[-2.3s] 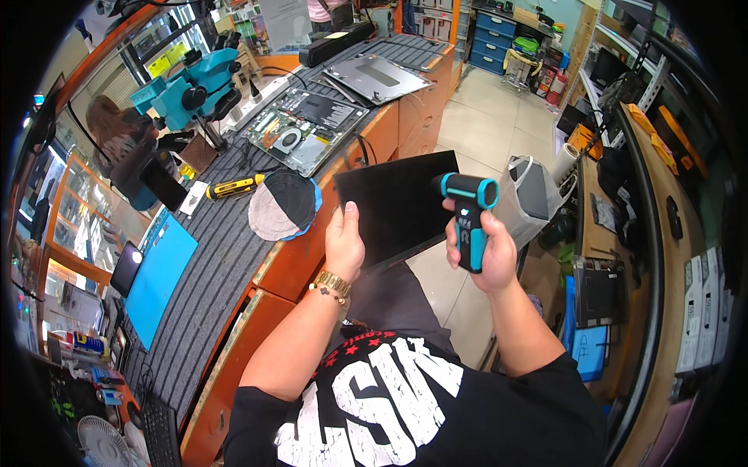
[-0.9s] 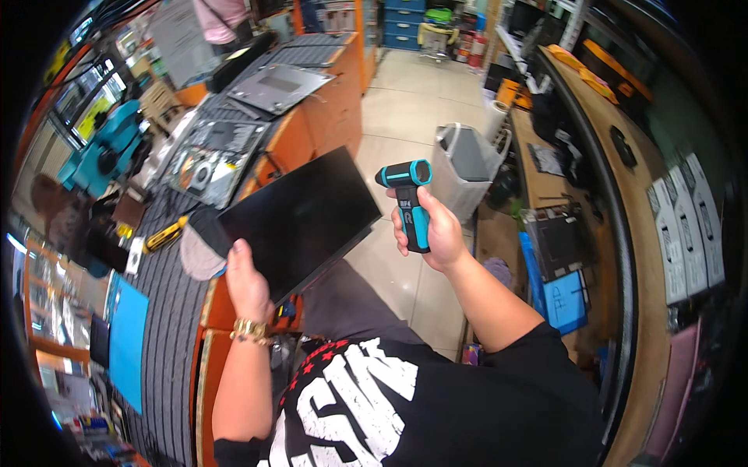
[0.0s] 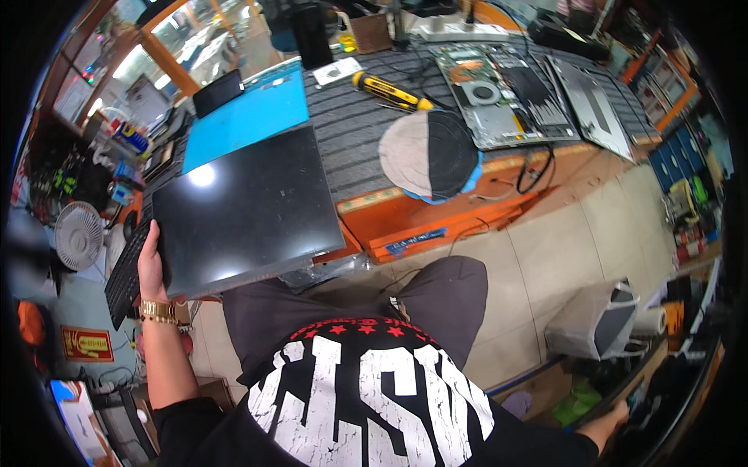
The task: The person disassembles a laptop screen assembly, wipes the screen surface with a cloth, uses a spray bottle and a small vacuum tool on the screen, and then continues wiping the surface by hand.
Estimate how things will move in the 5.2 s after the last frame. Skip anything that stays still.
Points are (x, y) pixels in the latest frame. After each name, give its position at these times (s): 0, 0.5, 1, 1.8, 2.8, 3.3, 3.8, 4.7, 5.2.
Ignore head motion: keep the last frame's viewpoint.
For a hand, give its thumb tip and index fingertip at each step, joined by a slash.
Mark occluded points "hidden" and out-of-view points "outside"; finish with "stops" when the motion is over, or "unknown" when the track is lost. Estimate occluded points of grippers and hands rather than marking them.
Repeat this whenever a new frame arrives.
black laptop screen panel: (248, 210) (264, 191) (268, 192) (276, 188) stops
clear spray bottle with blue label: hidden (98, 176) (98, 176) (103, 177) (67, 167) (101, 232) (151, 216) (106, 257) (148, 218)
left hand: (159, 219)/(182, 211) (184, 196)/(200, 195) (206, 207)/(195, 203) (108, 155)/(103, 163) (47, 167)/(49, 156) (155, 198)/(171, 188) (210, 173)/(223, 179) (154, 221)/(164, 228) (223, 167)/(222, 184)
right hand: (626, 398)/(625, 411) (638, 396)/(636, 410) (588, 267)/(604, 252) (373, 210)/(379, 170) (437, 179)/(453, 159) (441, 195)/(458, 175) (451, 216)/(469, 194) (454, 223)/(477, 199) (453, 238)/(478, 213)

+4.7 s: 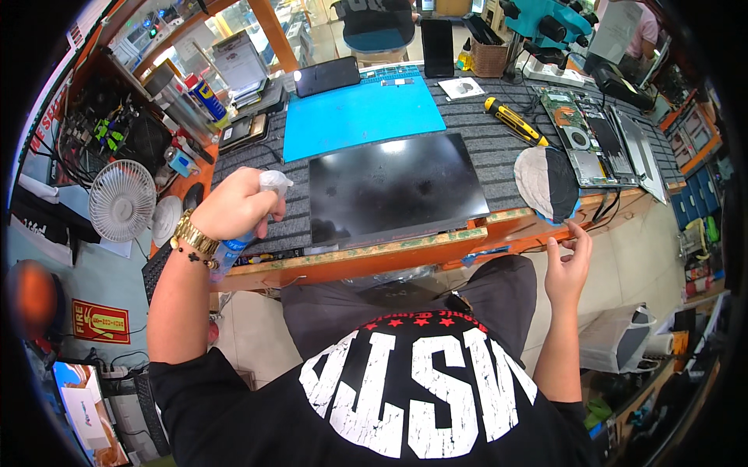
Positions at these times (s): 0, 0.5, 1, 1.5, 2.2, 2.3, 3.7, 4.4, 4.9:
clear spray bottle with blue label: (236, 241) (329, 195) (356, 158) (276, 190) (231, 243) (230, 244) (161, 122) (160, 137) (287, 92)
round gray, black and blue cleaning cloth: (546, 183) (546, 183) (546, 183) (546, 183) (546, 183) (546, 183) (546, 182) (575, 157) (507, 171)
left hand: (271, 201)/(279, 212) (399, 159)/(384, 176) (424, 123)/(412, 139) (331, 154)/(329, 168) (269, 216)/(272, 224) (267, 216)/(270, 223) (139, 95)/(137, 93) (137, 99)/(133, 98) (280, 49)/(276, 48)
right hand: (554, 241)/(572, 224) (554, 253)/(573, 235) (559, 256)/(575, 240) (560, 258)/(575, 242) (552, 259)/(570, 239) (553, 261)/(571, 242) (571, 204)/(568, 220) (614, 183)/(609, 171) (561, 179)/(552, 165)

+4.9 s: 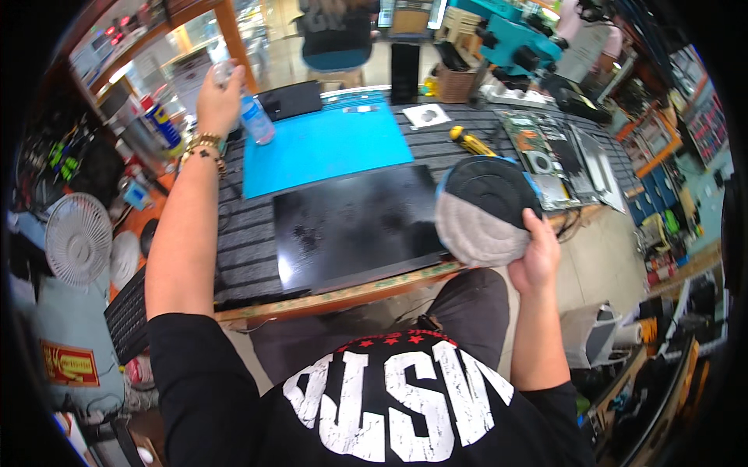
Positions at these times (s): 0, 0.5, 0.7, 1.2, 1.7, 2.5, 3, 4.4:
clear spray bottle with blue label: (252, 114) (265, 109) stops
round gray, black and blue cleaning cloth: (486, 211) (486, 224) (487, 233) (492, 274) (477, 265) (469, 266) (489, 289) (415, 191)
left hand: (251, 67)/(246, 65) (249, 73)/(214, 76) (306, 132)/(307, 119) (465, 295)/(493, 283) (410, 281)/(432, 249) (440, 274)/(437, 250) (455, 301)/(452, 299) (302, 203)/(304, 195)
right hand: (534, 213)/(524, 199) (534, 222)/(519, 203) (533, 228)/(519, 206) (554, 250)/(503, 227) (523, 258)/(502, 229) (510, 256)/(484, 229) (501, 271)/(474, 249) (430, 204)/(408, 183)

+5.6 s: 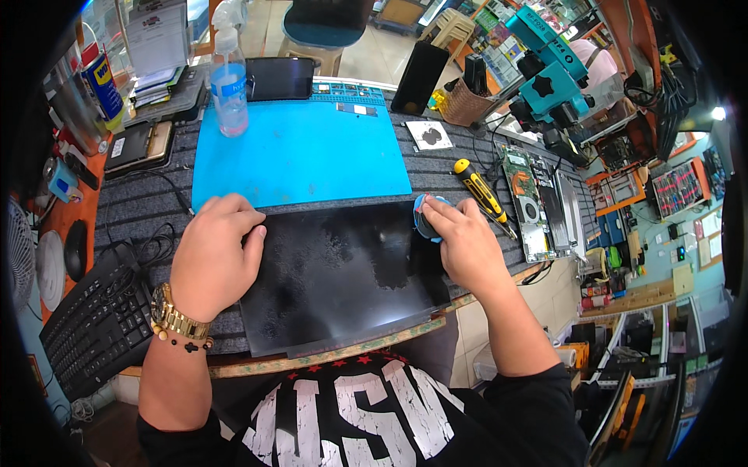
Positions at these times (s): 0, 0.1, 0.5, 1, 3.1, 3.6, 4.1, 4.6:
round gray, black and blue cleaning cloth: (434, 218) (438, 241) (433, 220) (433, 240) (424, 253) (432, 247) (422, 259) (420, 262)
right hand: (450, 240)/(430, 211) (458, 259)/(435, 231) (453, 243)/(430, 215) (453, 267)/(428, 242) (448, 267)/(423, 250) (454, 263)/(428, 242) (448, 268)/(423, 254) (445, 275)/(418, 265)

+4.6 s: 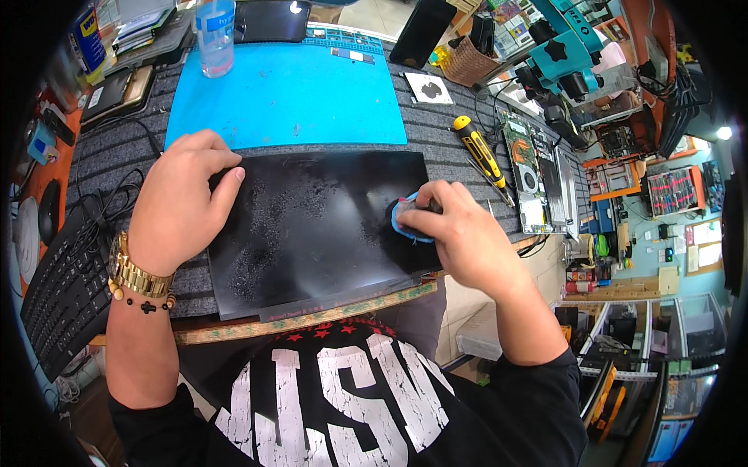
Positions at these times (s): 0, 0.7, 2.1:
round gray, black and blue cleaning cloth: (414, 218) (403, 244) (427, 285)
right hand: (440, 235)/(411, 222) (431, 266)/(395, 243) (434, 316)/(406, 284)

